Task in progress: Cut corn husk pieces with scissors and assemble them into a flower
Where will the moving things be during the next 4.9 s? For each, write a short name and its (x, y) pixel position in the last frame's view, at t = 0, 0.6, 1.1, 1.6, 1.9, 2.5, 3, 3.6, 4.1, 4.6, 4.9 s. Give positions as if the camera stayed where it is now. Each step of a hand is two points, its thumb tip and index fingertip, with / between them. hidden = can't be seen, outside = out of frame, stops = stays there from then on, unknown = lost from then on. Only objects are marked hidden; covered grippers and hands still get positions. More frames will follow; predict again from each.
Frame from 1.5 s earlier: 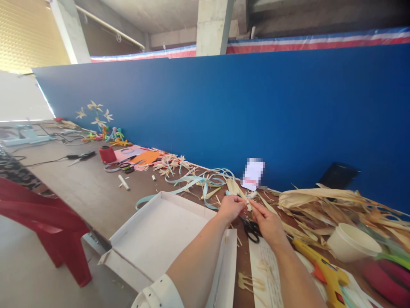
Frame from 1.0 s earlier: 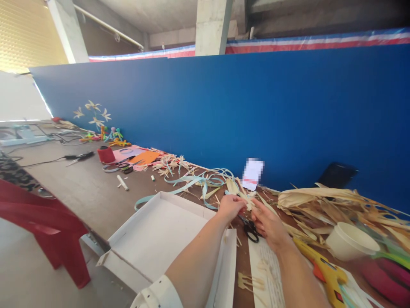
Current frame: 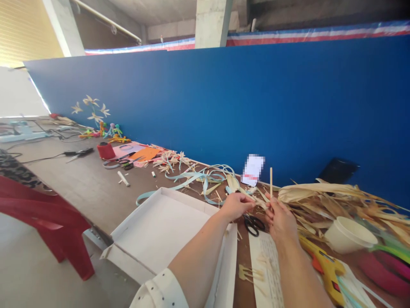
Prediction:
thin wooden stick (flower stem): (271, 184) (288, 177) (281, 182) (282, 182) (268, 194) (257, 201) (255, 202) (254, 201) (268, 195) (271, 192) (282, 189)
left hand: (255, 206)/(254, 206) (258, 240)/(264, 243) (263, 259)/(269, 260) (267, 243)/(266, 240) (258, 206)/(254, 206) (257, 201)/(254, 203) (254, 204)/(254, 206) (253, 203)/(255, 206) (251, 201)/(252, 204) (255, 205)/(255, 209) (258, 236)/(261, 237)
right hand: (269, 196)/(266, 194) (283, 193)/(279, 190) (276, 192)/(274, 193) (277, 195)/(274, 195) (270, 204)/(268, 201) (260, 206)/(256, 203) (259, 207)/(257, 202) (257, 208)/(254, 200) (270, 206)/(272, 197) (273, 207)/(274, 200) (281, 206)/(284, 199)

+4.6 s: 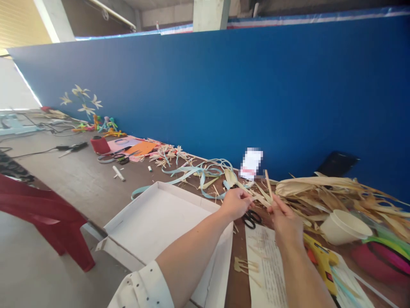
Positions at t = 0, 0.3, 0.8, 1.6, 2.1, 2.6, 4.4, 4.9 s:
thin wooden stick (flower stem): (269, 186) (280, 183) (276, 183) (273, 183) (273, 183) (271, 182) (272, 186) (250, 198)
left hand: (252, 199)/(252, 203) (254, 230)/(257, 230) (253, 230)/(254, 230) (253, 246)/(253, 245) (251, 243)/(252, 242) (255, 253)/(255, 252) (255, 202)/(255, 204) (249, 196)/(251, 198)
right hand: (270, 201)/(271, 194) (279, 200)/(282, 193) (277, 199)/(279, 193) (274, 199)/(273, 194) (274, 199)/(272, 194) (273, 198)/(271, 194) (263, 199)/(260, 200) (254, 203)/(251, 195)

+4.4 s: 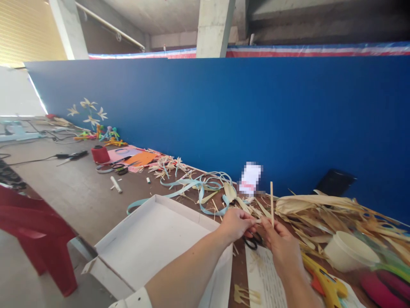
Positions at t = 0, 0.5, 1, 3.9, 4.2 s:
thin wooden stick (flower stem): (272, 204) (250, 216) (246, 210) (286, 200) (286, 201)
left hand: (255, 220)/(255, 223) (249, 214)/(252, 216) (247, 213)/(248, 216) (254, 272)/(254, 269) (251, 256)/(254, 254)
right hand: (263, 218)/(260, 218) (254, 222)/(251, 213) (256, 223)/(249, 211) (286, 219)/(286, 212) (286, 218)/(285, 212)

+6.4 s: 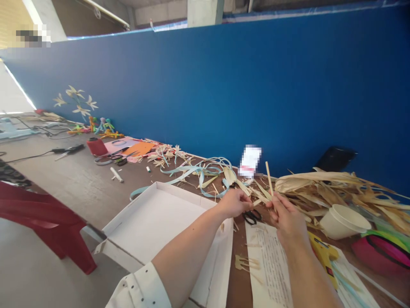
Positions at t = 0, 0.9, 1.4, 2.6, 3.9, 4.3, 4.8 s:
thin wooden stick (flower stem): (269, 179) (251, 194) (248, 194) (246, 192) (246, 192) (246, 191) (260, 187)
left hand: (253, 207)/(251, 206) (253, 199)/(250, 201) (248, 201)/(247, 201) (248, 201)/(250, 206) (247, 201)/(249, 208) stops
right hand: (272, 196)/(271, 191) (256, 201)/(253, 197) (254, 202)/(250, 195) (254, 204)/(249, 195) (252, 203)/(248, 196) (254, 202)/(249, 195) (264, 201)/(261, 190)

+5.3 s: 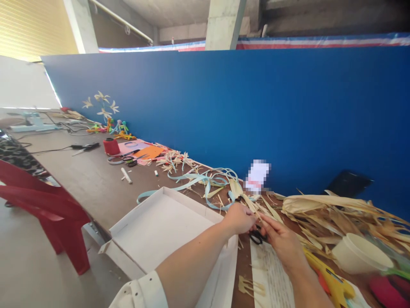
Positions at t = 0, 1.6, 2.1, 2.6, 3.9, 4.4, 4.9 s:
thin wooden stick (flower stem): (254, 210) hidden hidden (285, 200) (282, 200) stops
left hand: (254, 220)/(258, 227) (265, 245)/(268, 250) (266, 258)/(266, 256) (269, 259)/(276, 254) (277, 268)/(277, 266) (278, 269)/(282, 264) (274, 259)/(281, 257)

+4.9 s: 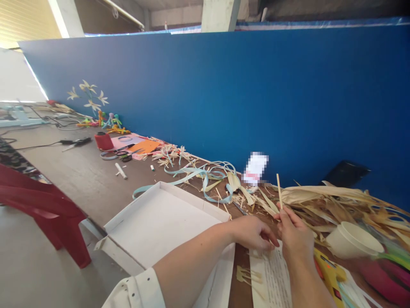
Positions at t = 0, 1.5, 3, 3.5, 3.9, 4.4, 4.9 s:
thin wooden stick (flower stem): (279, 191) (269, 199) (297, 198) (295, 198) (294, 197) (294, 198) (281, 196)
left hand: (272, 249)/(278, 247) (263, 216)/(257, 214) (256, 250)/(254, 247) (254, 262)/(249, 250) (254, 261)/(249, 252) (265, 239)/(262, 238) (261, 242)/(254, 235)
right hand: (280, 209)/(280, 203) (263, 212)/(265, 218) (279, 208)/(282, 214) (278, 209)/(280, 213) (278, 209)/(279, 213) (277, 209)/(280, 215) (270, 211)/(270, 214)

